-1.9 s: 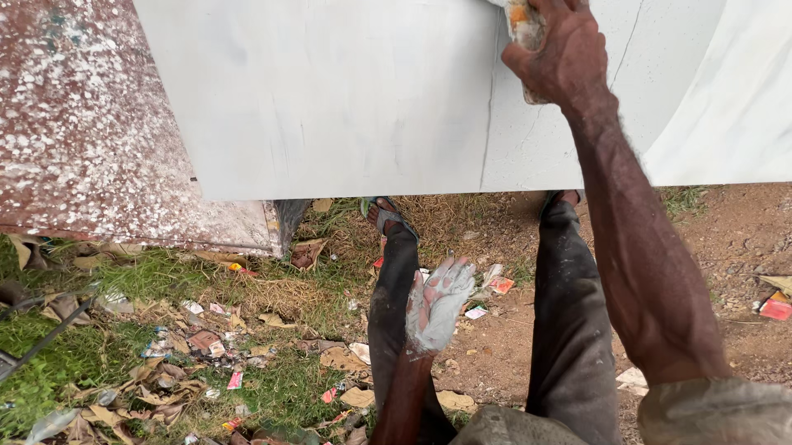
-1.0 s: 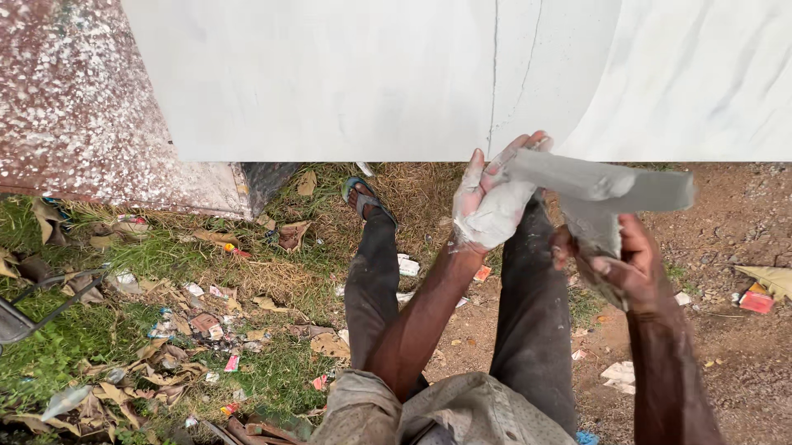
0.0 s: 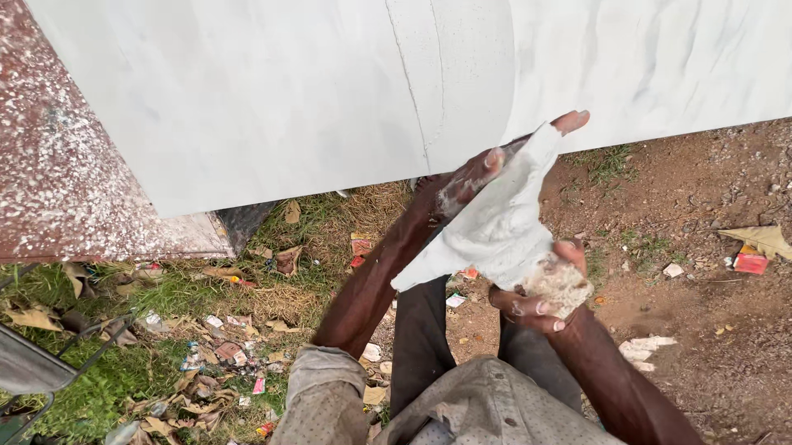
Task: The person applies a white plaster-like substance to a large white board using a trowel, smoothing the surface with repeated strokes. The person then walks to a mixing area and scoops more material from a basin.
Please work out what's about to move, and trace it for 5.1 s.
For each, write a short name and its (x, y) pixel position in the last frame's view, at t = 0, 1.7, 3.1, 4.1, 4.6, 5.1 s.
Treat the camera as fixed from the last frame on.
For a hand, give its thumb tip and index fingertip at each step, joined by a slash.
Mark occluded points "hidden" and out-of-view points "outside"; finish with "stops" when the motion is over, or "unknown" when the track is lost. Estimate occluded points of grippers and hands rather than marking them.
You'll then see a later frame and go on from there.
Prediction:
plaster-coated wide trowel: (510, 241) (530, 33) (506, 196) (418, 10) (416, 43) (436, 124)
left hand: (481, 165)/(543, 104) (474, 193)/(498, 190) (470, 160)/(504, 150) (403, 217)/(435, 200) (404, 229)/(435, 211) (404, 231)/(435, 215)
right hand: (562, 249)/(495, 243) (526, 24)/outside (512, 236)/(507, 192) (415, 13)/outside (403, 9)/(415, 10) unknown

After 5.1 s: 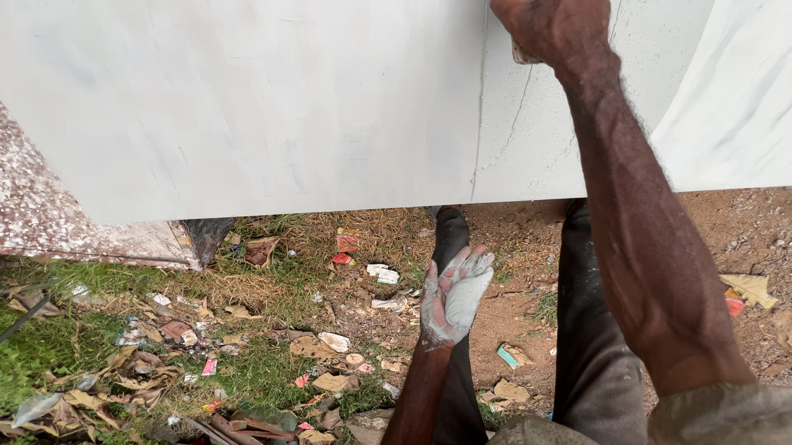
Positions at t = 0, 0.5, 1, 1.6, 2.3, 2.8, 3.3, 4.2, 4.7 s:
plaster-coated wide trowel: (496, 138) (492, 223) (697, 286) (739, 235) outside hidden hidden (582, 209) (634, 255)
left hand: (428, 263)/(468, 248) (394, 289)/(431, 269) (522, 205)/(584, 200) (683, 192)/(731, 152) (589, 182)/(605, 167) (563, 244)/(575, 235) (573, 239)/(582, 230) (514, 248)/(523, 238) (581, 194)/(613, 187)

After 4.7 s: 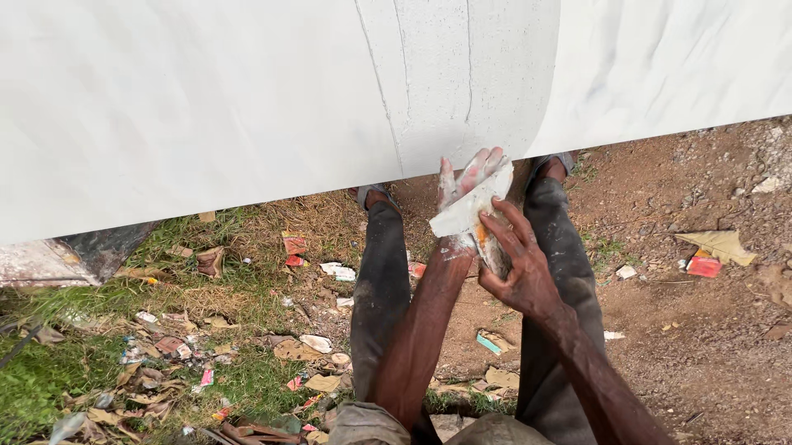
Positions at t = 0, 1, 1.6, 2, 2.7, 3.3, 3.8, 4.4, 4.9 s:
plaster-coated wide trowel: (480, 216) outside outside outside (455, 189) (476, 206) (558, 140) outside outside
left hand: (440, 161)/(484, 148) (366, 241)/(401, 225) unknown
right hand: (487, 268)/(484, 215) outside outside (402, 4)/outside (458, 231)/(464, 191) (508, 275)/(495, 211) (604, 175)/(551, 140) outside outside

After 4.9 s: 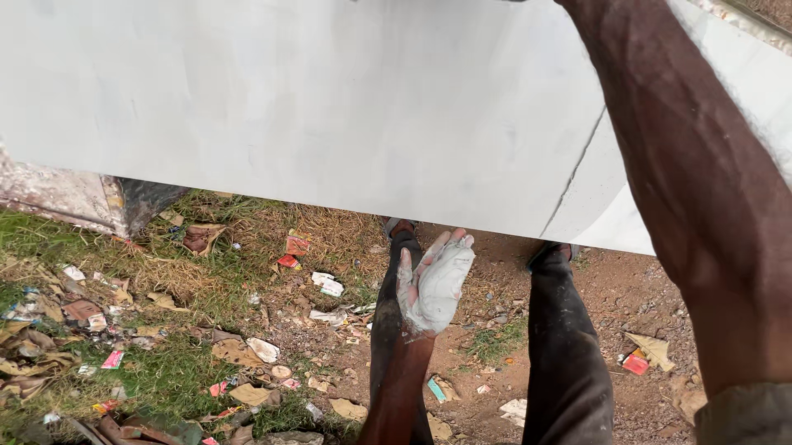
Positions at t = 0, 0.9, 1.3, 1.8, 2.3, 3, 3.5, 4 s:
plaster-coated wide trowel: (683, 131) (685, 262) (735, 375) (753, 305) (632, 252) (702, 134) (677, 130) (656, 127)
left hand: (401, 249)/(449, 231) (619, 201)/(661, 193) outside (692, 175)/(707, 187) (594, 179)/(635, 154) (580, 191)/(592, 191) (533, 266)/(548, 269) (542, 263)/(557, 265)
right hand: (492, 48)/outside (700, 295)/(683, 242) (786, 384)/(710, 358) (781, 349)/(715, 294) (633, 302)/(642, 252) (691, 173)/(703, 140) unknown

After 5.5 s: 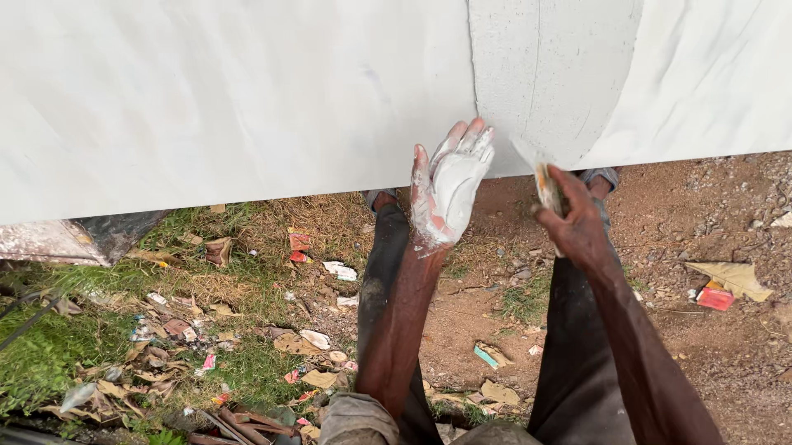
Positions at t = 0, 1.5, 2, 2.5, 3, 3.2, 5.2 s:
plaster-coated wide trowel: (541, 179) (502, 6) (504, 230) outside outside outside hidden
left hand: (416, 147)/(465, 124) (412, 230)/(450, 221) (411, 252)/(443, 238) (575, 148)/(681, 147) (618, 155)/(742, 40) (589, 165)/(710, 63) (529, 207)/(561, 198)
right hand: (536, 214)/(548, 172) (491, 36)/outside (500, 250)/(511, 216) outside/(758, 256) outside outside unknown

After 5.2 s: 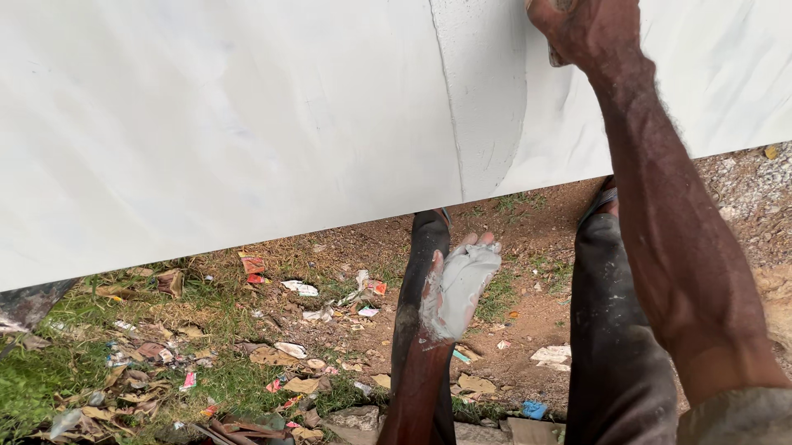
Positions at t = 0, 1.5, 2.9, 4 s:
plaster-coated wide trowel: hidden (595, 280) (624, 56) (561, 245)
left hand: (435, 252)/(472, 236) (562, 219)/(603, 187) (507, 237)/(532, 226) (510, 204)/(534, 193)

